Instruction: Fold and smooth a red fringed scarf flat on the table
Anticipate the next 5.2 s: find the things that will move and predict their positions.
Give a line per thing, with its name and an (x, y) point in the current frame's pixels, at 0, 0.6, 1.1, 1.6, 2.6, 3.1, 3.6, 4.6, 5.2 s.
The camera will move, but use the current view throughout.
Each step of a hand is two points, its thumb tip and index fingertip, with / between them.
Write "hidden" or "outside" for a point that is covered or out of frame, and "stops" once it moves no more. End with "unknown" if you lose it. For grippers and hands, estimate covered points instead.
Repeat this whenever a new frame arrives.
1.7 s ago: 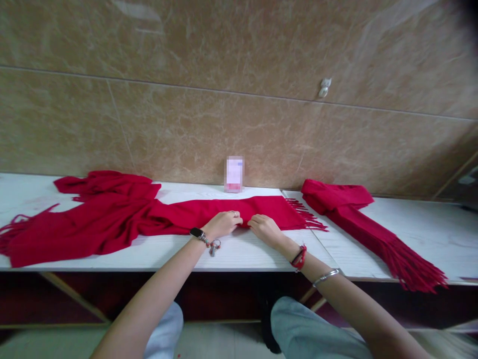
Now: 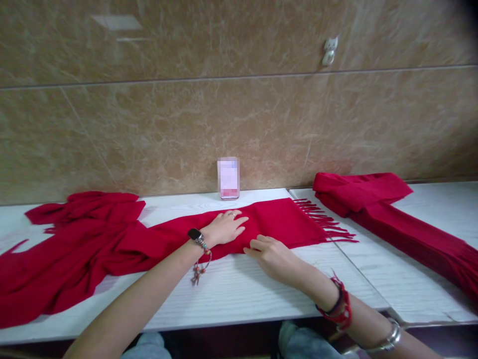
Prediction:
red fringed scarf: (178, 232) (177, 233) (171, 236) (169, 234) (164, 239) (165, 238) (169, 236) stops
left hand: (244, 229)/(248, 220) (242, 211)/(243, 202) (218, 250)/(224, 234) (194, 249)/(210, 243) (202, 252)/(207, 253) (191, 261)/(212, 261) (210, 252)/(226, 253) (219, 222)/(225, 213) (221, 238)/(229, 227)
right hand: (253, 253)/(247, 256) (252, 253)/(245, 253) (249, 263)/(239, 245) (228, 253)/(219, 248) (224, 251)/(223, 254) (224, 257)/(217, 259) (228, 264)/(219, 266) stops

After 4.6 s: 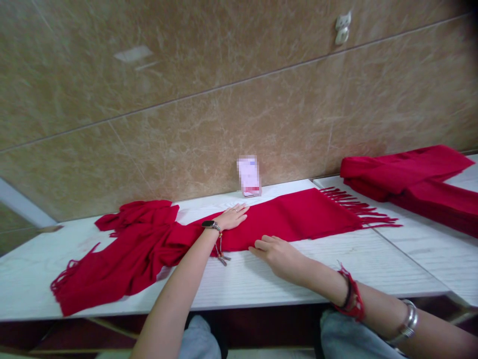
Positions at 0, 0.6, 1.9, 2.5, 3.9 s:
left hand: (246, 217)/(250, 208) (250, 231)/(257, 221) (246, 234)/(249, 222) (229, 248)/(247, 238) (217, 240)/(223, 241)
right hand: (263, 253)/(251, 252) (263, 254)/(252, 255) (265, 245)/(258, 235) (264, 238)/(251, 231) (240, 239)/(237, 240)

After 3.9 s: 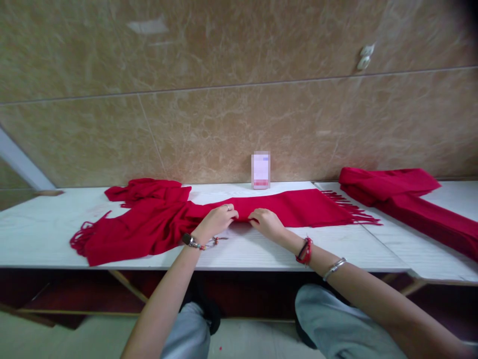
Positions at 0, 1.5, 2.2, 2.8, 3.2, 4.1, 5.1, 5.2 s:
left hand: (232, 218)/(237, 220) (244, 209)/(245, 202) (225, 227)/(236, 224) (223, 224)/(231, 226) (218, 230)/(233, 229) (226, 227)/(231, 234) (246, 212)/(247, 204) (248, 211)/(249, 204)
right hand: (252, 220)/(248, 221) (253, 233)/(247, 233) (256, 229)/(248, 224) (247, 226)/(245, 229) (245, 232)/(239, 233) (252, 232)/(242, 233) (254, 236)/(244, 236) (254, 236)/(243, 236)

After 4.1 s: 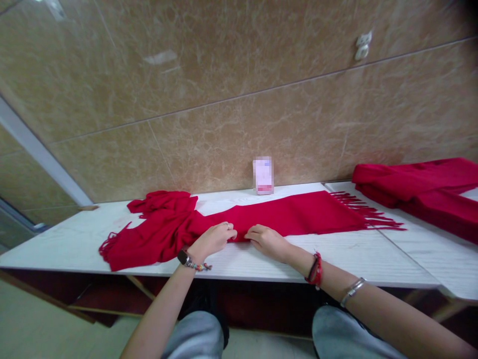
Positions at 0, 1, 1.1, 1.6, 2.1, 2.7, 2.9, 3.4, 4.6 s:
red fringed scarf: (219, 218) (221, 218) (221, 218) (222, 218) (224, 224) (223, 238) (223, 233) (218, 229) (214, 230)
left hand: (227, 235)/(232, 242) (249, 219)/(251, 211) (251, 218)/(253, 210) (251, 216)/(252, 209) (220, 208)/(222, 207) (218, 234)/(224, 225) (208, 229)/(212, 231) (201, 218)/(200, 216) (196, 227)/(196, 221)
right hand: (252, 240)/(243, 240) (253, 244)/(244, 244) (254, 244)/(244, 244) (265, 238)/(258, 233) (264, 238)/(263, 242) (255, 237)/(258, 242) (261, 236)/(263, 242) unknown

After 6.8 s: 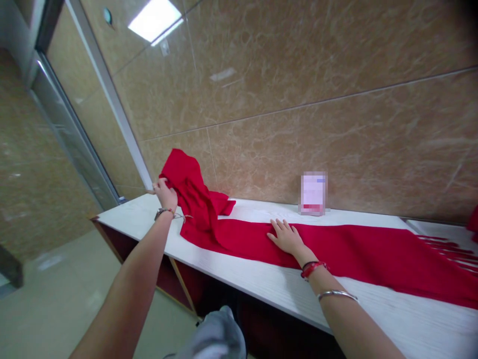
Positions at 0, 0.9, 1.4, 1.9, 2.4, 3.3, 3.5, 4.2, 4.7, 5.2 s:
red fringed scarf: (246, 239) (249, 239) (250, 240) (263, 240) (266, 243) (268, 240) stops
right hand: (269, 234)/(272, 221) (269, 234)/(272, 222) (268, 234)/(272, 219) (286, 260)/(280, 240) (292, 266)/(282, 263) (298, 265)/(294, 266) (298, 260)/(294, 264) (296, 270)/(287, 260) (302, 258)/(298, 260) (310, 264)/(309, 268)

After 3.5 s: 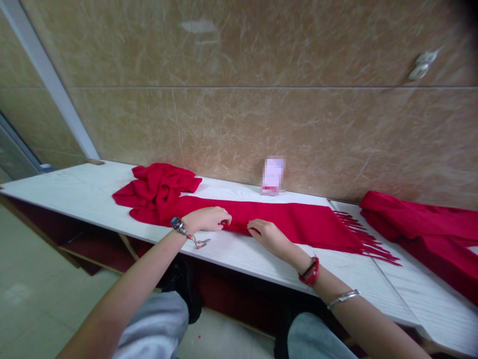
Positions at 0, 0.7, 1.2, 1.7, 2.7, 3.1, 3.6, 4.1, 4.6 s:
left hand: (222, 225)/(226, 229) (225, 228)/(233, 230) (229, 222)/(233, 226) (227, 227)/(232, 230) (250, 228)/(251, 219) (251, 236)/(245, 211) (253, 212)/(251, 207) (246, 213)/(250, 207) (227, 207)/(218, 202)
right hand: (250, 230)/(246, 234) (247, 239)/(241, 231) (253, 229)/(250, 231) (258, 234)/(258, 237) (271, 245)/(260, 238) (259, 225)/(256, 215) (259, 228)/(256, 218) stops

